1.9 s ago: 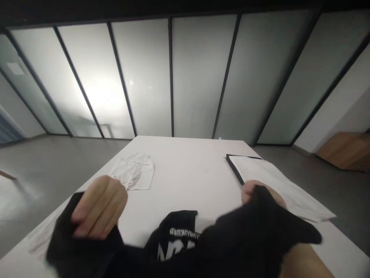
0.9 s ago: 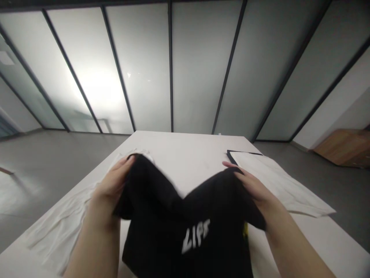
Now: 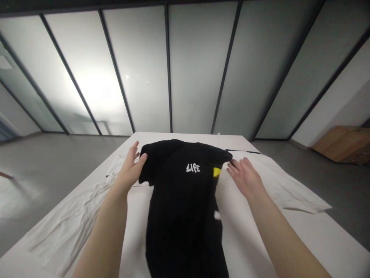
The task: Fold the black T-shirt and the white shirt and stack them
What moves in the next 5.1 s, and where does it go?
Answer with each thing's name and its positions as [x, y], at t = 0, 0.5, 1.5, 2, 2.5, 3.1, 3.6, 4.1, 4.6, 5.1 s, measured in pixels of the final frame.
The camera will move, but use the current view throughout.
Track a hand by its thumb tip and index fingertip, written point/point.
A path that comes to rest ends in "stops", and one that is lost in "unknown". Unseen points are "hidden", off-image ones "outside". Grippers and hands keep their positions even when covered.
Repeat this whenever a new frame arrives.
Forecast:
black T-shirt: [184, 205] [191, 172] [189, 171] [189, 171] [190, 164] [186, 186] [183, 175] [184, 174] [185, 174] [187, 172]
left hand: [147, 155]/[145, 148] [187, 185]/[186, 180] [155, 173]/[156, 171] [187, 187]/[180, 172] unknown
right hand: [235, 161]/[239, 155] [200, 193]/[198, 185] [217, 174]/[220, 173] [211, 184]/[211, 184] [232, 165]/[235, 162] [215, 200]/[214, 198] [213, 184]/[211, 180] [214, 181]/[217, 177] [218, 183]/[224, 187] [226, 178]/[226, 182]

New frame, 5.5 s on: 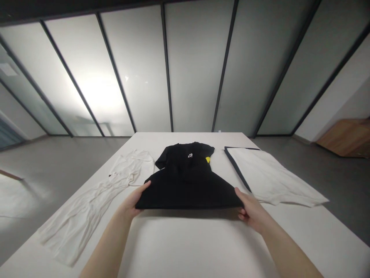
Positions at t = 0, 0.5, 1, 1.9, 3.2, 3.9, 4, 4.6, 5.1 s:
left hand: [153, 183]/[156, 186] [153, 191]/[156, 192] [150, 183]/[149, 184] [143, 188]/[146, 183] [158, 210]/[161, 192] [156, 195]/[158, 198] [156, 194]/[157, 198] [156, 190]/[154, 196] [154, 191]/[152, 185]
right hand: [230, 189]/[233, 197] [237, 190]/[236, 193] [239, 189]/[236, 183] [241, 192]/[236, 184] [230, 191]/[224, 199] [226, 203]/[220, 197] [227, 203]/[221, 197] [228, 201]/[223, 197] [233, 197]/[230, 195]

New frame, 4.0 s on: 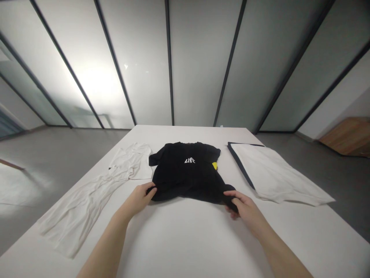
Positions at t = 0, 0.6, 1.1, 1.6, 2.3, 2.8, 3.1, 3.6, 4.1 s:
black T-shirt: [187, 173] [188, 174] [188, 173] [188, 173] [189, 187] [193, 169] [190, 166] [198, 214] [196, 210]
left hand: [157, 189]/[158, 193] [157, 185]/[156, 191] [156, 186]/[153, 180] [160, 191]/[157, 179] [157, 199]/[149, 206] [146, 172]/[145, 177] [141, 157]/[142, 161] [156, 202]/[151, 207] [164, 168]/[158, 168]
right hand: [232, 200]/[224, 194] [233, 198]/[227, 194] [239, 195]/[235, 192] [236, 196]/[232, 194] [229, 209]/[227, 210] [241, 187]/[236, 186] [250, 167]/[243, 160] [246, 224]/[246, 230] [213, 167]/[210, 161]

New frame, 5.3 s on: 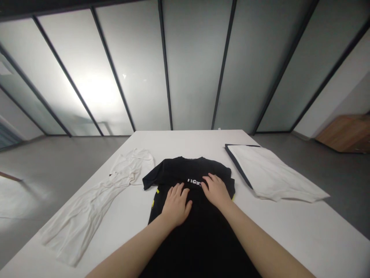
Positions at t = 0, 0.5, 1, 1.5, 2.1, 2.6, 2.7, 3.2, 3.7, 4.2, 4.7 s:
black T-shirt: [195, 216] [195, 221] [197, 214] [196, 214] [186, 200] [188, 202] [188, 202] [187, 207] [185, 209] [184, 208] [193, 213]
left hand: [190, 202]/[190, 192] [193, 223]/[187, 210] [164, 169]/[159, 168] [164, 164]/[164, 165] [165, 152]/[163, 143] [174, 175]/[168, 167] [170, 178]/[163, 170] [161, 178]/[154, 171] [181, 181]/[174, 172] [172, 171]/[166, 166] [181, 178]/[173, 170]
right hand: [203, 183]/[203, 178] [200, 196]/[201, 185] [219, 171]/[224, 165] [216, 166]/[219, 167] [209, 152]/[209, 147] [203, 171]/[206, 166] [207, 172]/[209, 167] [216, 174]/[216, 167] [189, 181]/[192, 172] [192, 172]/[196, 167] [204, 179]/[208, 171]

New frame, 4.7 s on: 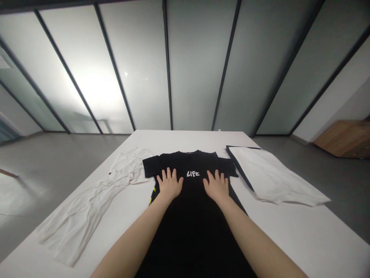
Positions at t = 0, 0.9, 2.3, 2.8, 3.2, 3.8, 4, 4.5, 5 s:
black T-shirt: [193, 213] [191, 211] [192, 211] [192, 210] [191, 210] [192, 209] [192, 209] [191, 205] [191, 203]
left hand: [181, 178]/[174, 170] [156, 184]/[153, 185] [162, 175]/[159, 168] [157, 170]/[153, 163] [158, 171]/[157, 168] [157, 177]/[152, 175] [158, 180]/[152, 179] [159, 171]/[155, 176] [158, 173]/[154, 176]
right hand: [205, 179]/[209, 171] [212, 173]/[212, 173] [220, 178]/[223, 169] [223, 173]/[221, 169] [222, 171]/[220, 167] [219, 181]/[221, 175] [218, 180]/[220, 176] [220, 173]/[221, 176] [220, 177]/[223, 180]

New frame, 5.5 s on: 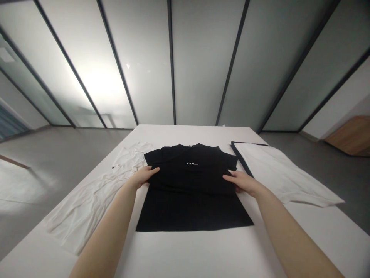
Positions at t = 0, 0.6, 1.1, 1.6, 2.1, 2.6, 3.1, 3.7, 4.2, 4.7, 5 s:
black T-shirt: [193, 189] [193, 188] [194, 177] [195, 173] [192, 165] [191, 170] [190, 162] [190, 167] [194, 159] [192, 157] [191, 169]
left hand: [161, 168]/[158, 172] [161, 167]/[159, 171] [152, 158]/[155, 159] [155, 157]/[155, 160] [159, 159]/[159, 160] [159, 171]/[154, 173] [156, 162]/[156, 164] [156, 173]/[155, 173] [149, 155]/[148, 152] unknown
right hand: [221, 174]/[224, 178] [223, 169]/[223, 175] [230, 161]/[228, 161] [232, 162]/[228, 164] [231, 163]/[231, 165] [229, 163]/[233, 169] [226, 164]/[227, 164] [225, 168]/[223, 167] [241, 156]/[239, 149] [243, 160]/[236, 159] [237, 170]/[233, 170]

